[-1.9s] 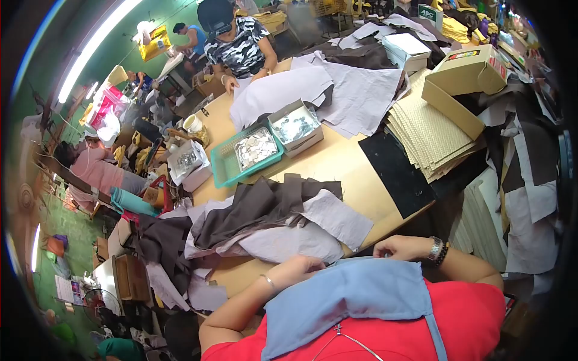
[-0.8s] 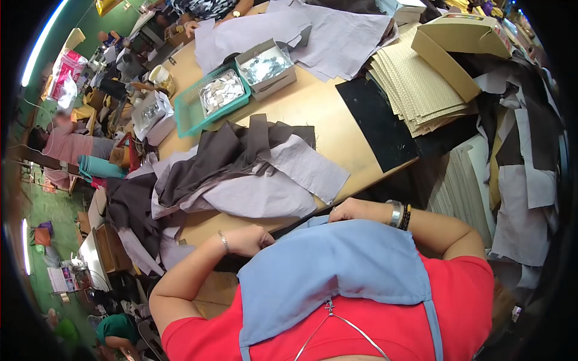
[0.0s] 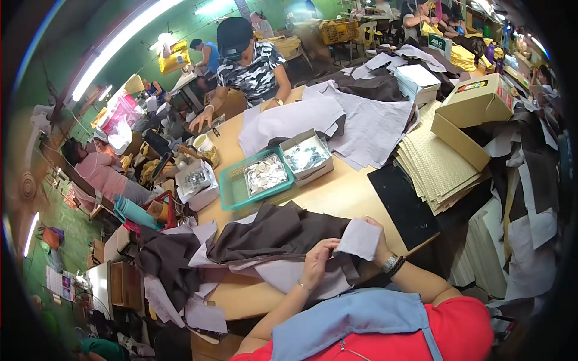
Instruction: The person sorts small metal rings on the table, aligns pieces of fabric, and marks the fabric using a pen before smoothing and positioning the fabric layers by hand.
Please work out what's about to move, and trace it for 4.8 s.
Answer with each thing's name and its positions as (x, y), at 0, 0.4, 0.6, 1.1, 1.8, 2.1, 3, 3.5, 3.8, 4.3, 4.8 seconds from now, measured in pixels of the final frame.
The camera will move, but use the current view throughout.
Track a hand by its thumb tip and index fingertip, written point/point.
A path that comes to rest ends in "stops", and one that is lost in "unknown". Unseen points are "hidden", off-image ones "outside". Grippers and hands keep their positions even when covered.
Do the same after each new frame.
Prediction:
dark brown fabric piece with lavender lining: (289, 242) (289, 245) (284, 247) (279, 247) (284, 247) (293, 248) (230, 248) (270, 248) (272, 253) (268, 247) (270, 257)
left hand: (330, 247)/(338, 243) (334, 251)/(336, 244) (336, 249)/(338, 243) (338, 251)/(339, 248) (322, 242)/(328, 235) (311, 233)/(308, 222) (126, 234)/(110, 223) (334, 231)/(339, 225) (322, 238)/(325, 235) (317, 227)/(310, 219) (331, 242)/(327, 240)
right hand: (363, 223)/(353, 226) (342, 255)/(339, 246) (342, 258)/(338, 244) (364, 242)/(363, 229) (342, 252)/(338, 236) (348, 230)/(343, 218) (319, 215)/(312, 207) (346, 229)/(347, 214) (342, 230)/(339, 219) (352, 217)/(356, 204) (365, 214)/(368, 196)

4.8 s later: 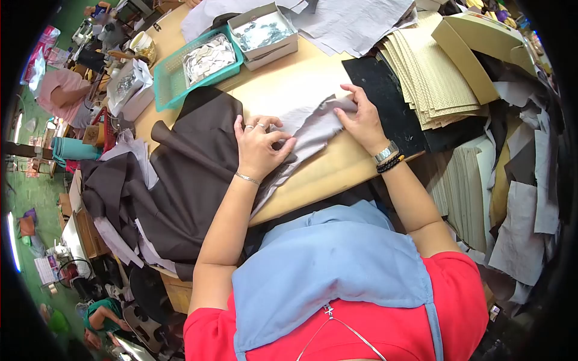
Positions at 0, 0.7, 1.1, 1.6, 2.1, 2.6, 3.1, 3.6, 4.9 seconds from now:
dark brown fabric piece with lavender lining: (215, 164) (212, 150) (215, 149) (241, 181) (213, 182) (211, 176) (218, 149) (224, 144) (200, 156)
grey pen-like tool: hidden hidden hidden hidden hidden (143, 271) (227, 170) (322, 102) (299, 111)
left hand: (292, 142)/(287, 139) (294, 100)/(290, 106) (280, 92)/(273, 84) (214, 171)/(203, 152) (161, 269)/(158, 271) (142, 273)/(137, 276) (215, 191)/(193, 166) (139, 180)/(135, 183) (260, 116)/(265, 108)
right hand: (338, 109)/(344, 87) (325, 101)/(325, 84) (325, 103)/(328, 84) (352, 83)/(348, 70) (260, 182)/(242, 149) (246, 186)/(237, 167) (232, 168)/(241, 156) (323, 104)/(318, 98) (277, 110)/(273, 100)

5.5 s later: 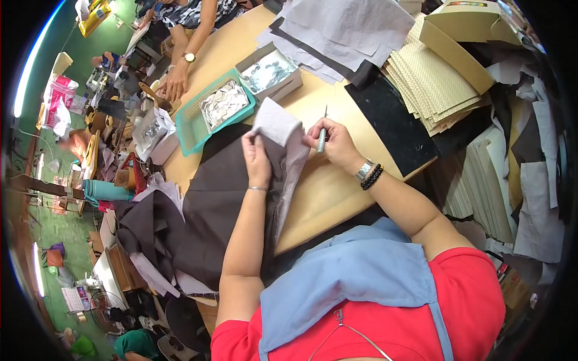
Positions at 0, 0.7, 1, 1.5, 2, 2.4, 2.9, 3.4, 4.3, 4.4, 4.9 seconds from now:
dark brown fabric piece with lavender lining: (233, 191) (238, 187) (240, 189) (235, 191) (242, 198) (241, 201) (246, 202) (248, 203) (256, 200) stops
grey pen-like tool: (322, 136) (344, 129) (356, 130) (312, 167) (350, 174) (328, 112) (348, 114) (352, 114) (347, 125) (343, 125) (343, 137)
left hand: (260, 136)/(261, 131) (285, 139)/(291, 135) (279, 133)/(278, 128) (243, 130)/(244, 120) (296, 148)/(286, 146) (292, 155)/(280, 134) (299, 153)/(282, 128) (318, 169)/(302, 144) (329, 161)/(319, 139) stops
right hand: (306, 140)/(312, 138) (321, 130)/(335, 128) (335, 135)/(347, 133) (293, 181)/(308, 167) (330, 177)/(345, 169) (311, 121)/(318, 118) (330, 120)/(346, 114) (337, 115)/(350, 111) (330, 133)/(328, 127) (327, 138)/(326, 133) (331, 147)/(328, 138)

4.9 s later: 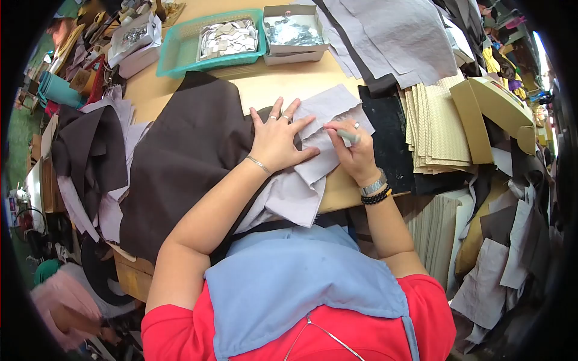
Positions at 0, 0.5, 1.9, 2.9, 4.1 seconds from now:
grey pen-like tool: (344, 134) (327, 150) (349, 119) (370, 105) (361, 110)
left hand: (314, 154)/(310, 119) (281, 163)/(267, 160) (306, 127)/(307, 108) (313, 132)/(319, 112) (316, 137)/(320, 111)
right hand: (327, 137)/(328, 128) (315, 151)/(324, 134) (341, 109)/(350, 112) (345, 104)/(346, 100) (339, 110)/(341, 106)

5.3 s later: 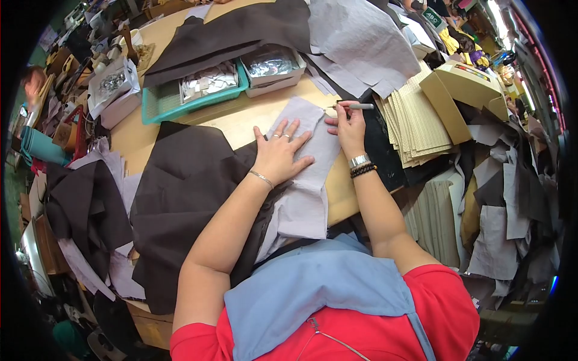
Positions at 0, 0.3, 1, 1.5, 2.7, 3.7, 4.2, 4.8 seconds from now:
grey pen-like tool: (356, 106) (350, 116) (342, 118) (342, 120) (316, 143) (364, 126) stops
right hand: (337, 107)/(337, 107) (329, 119)/(330, 118) (322, 125)/(323, 122) (321, 127)/(321, 124) (299, 163)/(299, 158) (305, 167)/(300, 155) (303, 169)/(298, 159) (300, 172)/(297, 165)

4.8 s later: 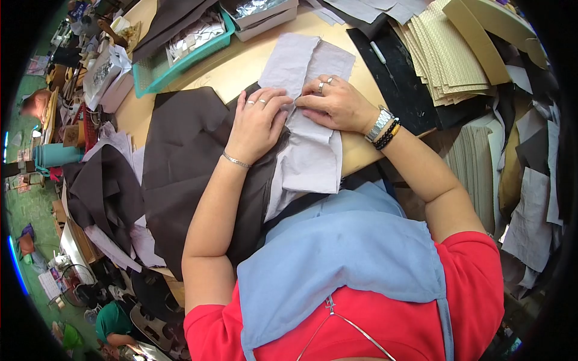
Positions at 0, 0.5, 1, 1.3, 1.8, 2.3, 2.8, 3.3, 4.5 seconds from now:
grey pen-like tool: (378, 53) (378, 53) (378, 53) (378, 53) (382, 44) (312, 70) (306, 71) (312, 80) (308, 88)
left hand: (283, 113)/(288, 102) (278, 115)/(291, 107) (277, 112)/(291, 105) (276, 114)/(289, 106) (291, 126)/(295, 90) (291, 131)/(279, 110) (293, 142)/(285, 111) (299, 143)/(290, 94) (284, 147)/(273, 141)
right hand: (308, 113)/(302, 105) (310, 110)/(305, 103) (310, 108)/(305, 99) (320, 93)/(319, 80) (372, 66)/(374, 65) (300, 86)/(301, 81) (294, 91)/(296, 88) (302, 97)/(300, 96) (300, 102)/(298, 100)

